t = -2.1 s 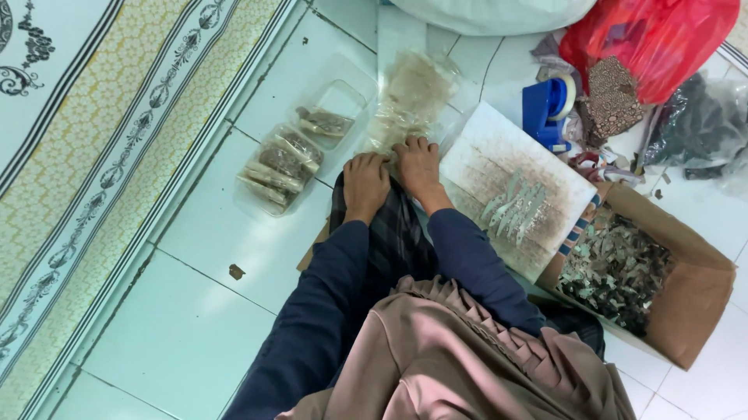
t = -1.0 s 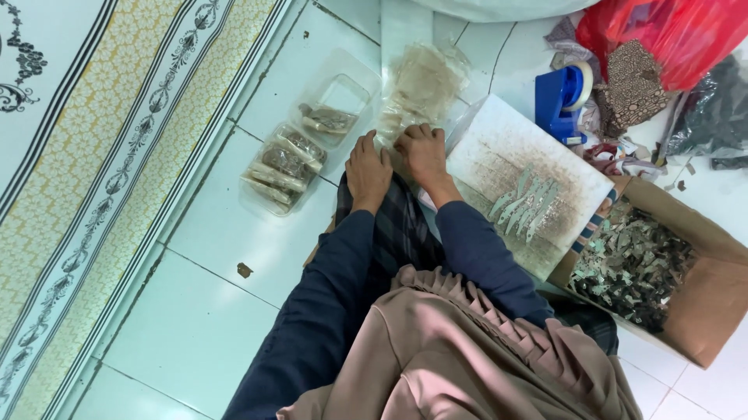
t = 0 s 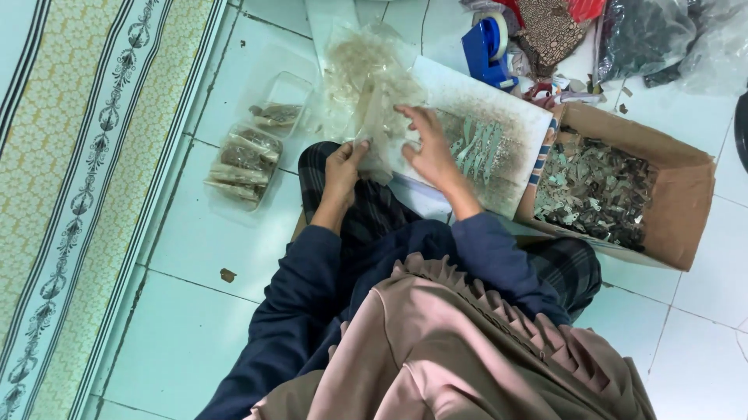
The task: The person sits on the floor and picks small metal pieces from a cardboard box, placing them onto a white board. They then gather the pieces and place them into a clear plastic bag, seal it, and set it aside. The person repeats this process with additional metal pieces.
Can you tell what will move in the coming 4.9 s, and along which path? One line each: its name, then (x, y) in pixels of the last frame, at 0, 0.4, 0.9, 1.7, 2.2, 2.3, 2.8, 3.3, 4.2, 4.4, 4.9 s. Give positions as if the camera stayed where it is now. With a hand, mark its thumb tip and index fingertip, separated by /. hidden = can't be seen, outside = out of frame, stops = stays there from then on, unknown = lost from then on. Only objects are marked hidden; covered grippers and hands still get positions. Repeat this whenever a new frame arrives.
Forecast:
clear plastic bag: (383, 117) (392, 112) (445, 126) (455, 165) (450, 168) (450, 178) (439, 177) (452, 161) (454, 170) (453, 167) (442, 161)
stained clear plastic bag: (372, 131) (372, 121) (378, 106) (373, 122) stops
left hand: (368, 142)/(371, 140) (367, 135)/(362, 117) (380, 132)/(387, 123) (412, 146)/(385, 119) (403, 149)/(378, 124) (417, 153)/(393, 123) (459, 204)/(462, 167) (439, 167)/(457, 135) (437, 175)/(454, 150) (425, 167)/(443, 145) (428, 152)/(437, 137)
right hand: (404, 149)/(395, 107) (427, 131)/(421, 111) (481, 134)/(477, 118) (487, 193)/(484, 189) (495, 211)/(505, 190) (492, 204)/(506, 184) (465, 190)/(485, 165) (495, 178)/(502, 166) (463, 187)/(466, 193) (467, 188)/(468, 194) (484, 185)/(479, 189)

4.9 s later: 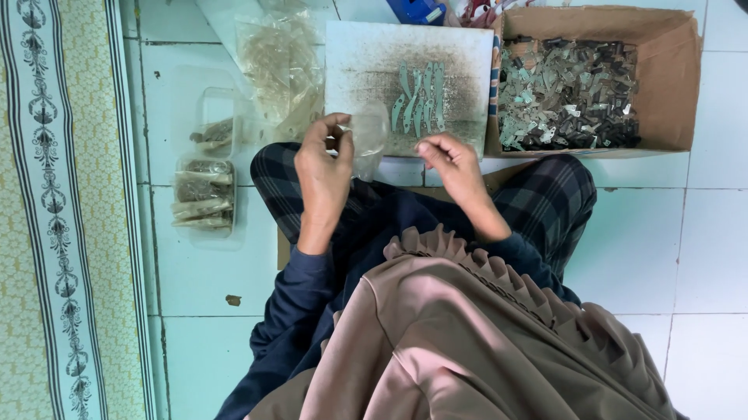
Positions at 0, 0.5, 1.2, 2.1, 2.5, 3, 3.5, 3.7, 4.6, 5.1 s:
clear plastic bag: (365, 138) (374, 121) (386, 105) (378, 105) (388, 106) (395, 95) (379, 89) (377, 89) (365, 71) (369, 95)
thin gray-green metal piece: hidden (443, 109) (397, 85) hidden hidden hidden hidden hidden hidden hidden
left hand: (345, 135)/(346, 117) (347, 130)/(354, 102) (367, 118)/(375, 89) (352, 102)/(373, 79) (361, 105)/(376, 79) (372, 84)/(392, 53) (353, 73)/(370, 51) (346, 85)/(374, 78) (333, 83)/(354, 50) (344, 98)/(361, 71)
right hand: (421, 146)/(419, 150) (436, 116)/(443, 110) (407, 94)/(411, 83) (406, 110)/(406, 110) (458, 75)/(466, 66) (431, 104)/(422, 83) (411, 130)/(408, 116) (411, 128)/(413, 118) (405, 77)/(401, 61) (398, 82)/(410, 80)

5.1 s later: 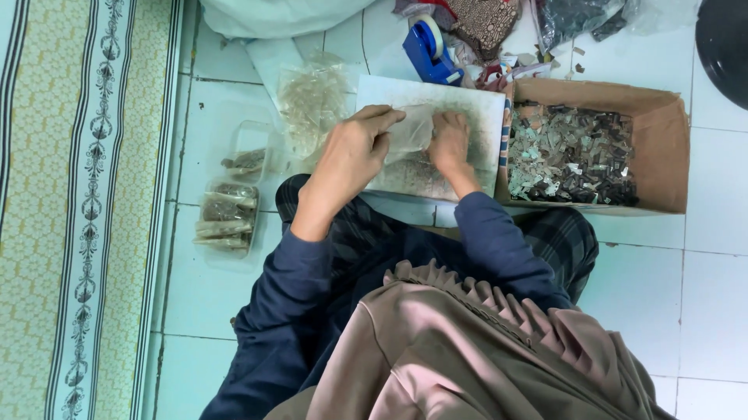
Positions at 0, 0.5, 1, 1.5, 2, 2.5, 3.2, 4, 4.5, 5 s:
clear plastic bag: (407, 132) (410, 120) (410, 119) (415, 120) (422, 132) (430, 126) (435, 118) (417, 141) (425, 131) (429, 122)
thin gray-green metal piece: hidden (439, 172) (436, 170) (434, 169) (473, 119) hidden hidden hidden hidden hidden
thin gray-green metal piece: hidden hidden hidden hidden (456, 175) (456, 175) (458, 175) (462, 176) (476, 154) (456, 89)
left hand: (385, 133)/(401, 112) (386, 123)/(407, 103) (380, 118)/(403, 101) (385, 124)/(411, 103) (397, 133)/(419, 113) (401, 124)/(426, 103) (404, 121)/(431, 101) (395, 135)/(413, 117) (400, 132)/(419, 114) (396, 128)/(420, 105)
right hand: (421, 127)/(432, 126) (436, 106)/(435, 99) (442, 181)/(434, 166) (442, 172)/(435, 157) (473, 122)/(481, 117) (462, 142)/(457, 132) (457, 183)/(457, 172) (456, 182)/(463, 173) (479, 165)/(481, 157) (459, 91)/(459, 80)

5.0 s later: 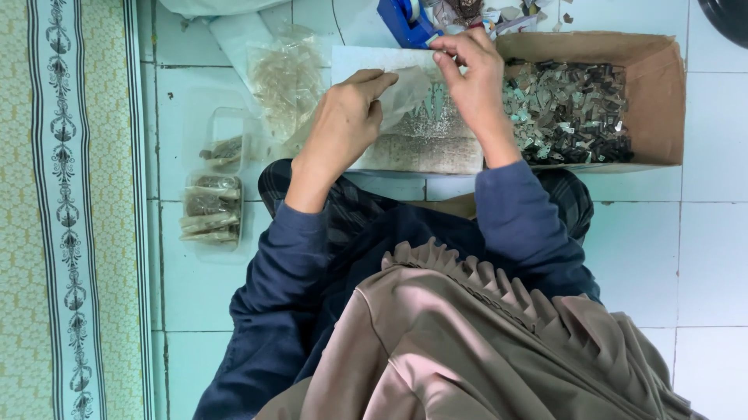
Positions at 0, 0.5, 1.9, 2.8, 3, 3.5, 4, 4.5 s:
clear plastic bag: (403, 93) (385, 104) (396, 96) (399, 91) (405, 89) (401, 104) (408, 101) (411, 81)
left hand: (368, 104)/(393, 76) (358, 106)/(378, 81) (367, 102)/(388, 76) (374, 97)/(388, 67) (364, 102)/(390, 66) (368, 108)/(390, 76) (376, 105)/(396, 72) (373, 92)/(393, 50)
right hand: (435, 56)/(434, 44) (415, 104)/(411, 93) (418, 101)/(422, 88) (423, 67)/(427, 59) (438, 71)/(438, 60) (427, 108)/(429, 96) (458, 69)/(468, 65) (444, 91)/(451, 88)

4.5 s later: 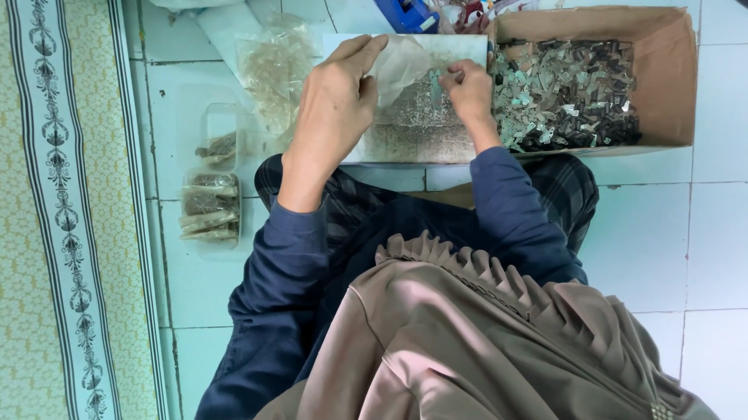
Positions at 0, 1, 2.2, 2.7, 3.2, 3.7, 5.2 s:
clear plastic bag: (400, 68) (418, 83) (404, 82) (380, 90) (364, 79) (379, 53) (393, 118)
thin gray-green metal piece: (436, 83) (479, 57) hidden hidden hidden hidden hidden
left hand: (361, 82)/(380, 36) (387, 92)/(404, 56) (368, 94)/(396, 53) (347, 82)/(381, 55) (327, 47)/(327, 11) (296, 68)/(299, 44) (385, 154)/(385, 150)
right hand: (440, 75)/(448, 71) (474, 61)/(484, 48) (428, 87)/(430, 74) (403, 58)/(395, 52) (374, 89)/(374, 77) (384, 59)/(393, 51) (417, 141)/(415, 145)

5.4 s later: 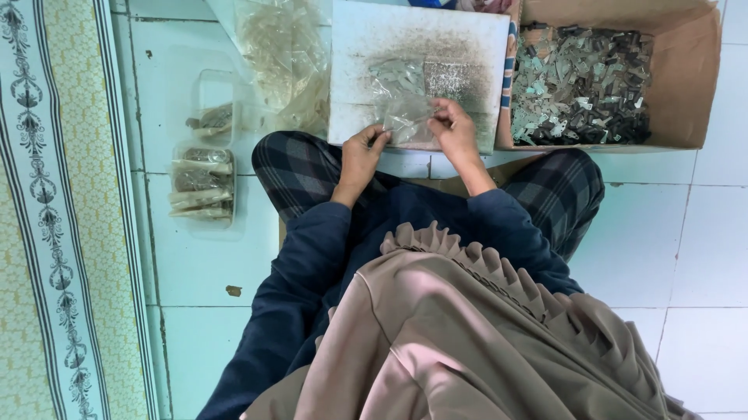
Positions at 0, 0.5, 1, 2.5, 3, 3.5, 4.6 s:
left hand: (387, 133)/(390, 130) (386, 134)/(390, 132) (380, 125)/(373, 111) (380, 118)/(377, 117) (391, 122)/(402, 113) (389, 128)/(395, 122) (381, 128)/(388, 118)
right hand: (429, 122)/(428, 104) (384, 110)/(392, 109) (396, 147)/(400, 122) (413, 117)/(418, 112) (413, 115)/(419, 110) (418, 129)/(416, 121) (419, 126)/(423, 112)

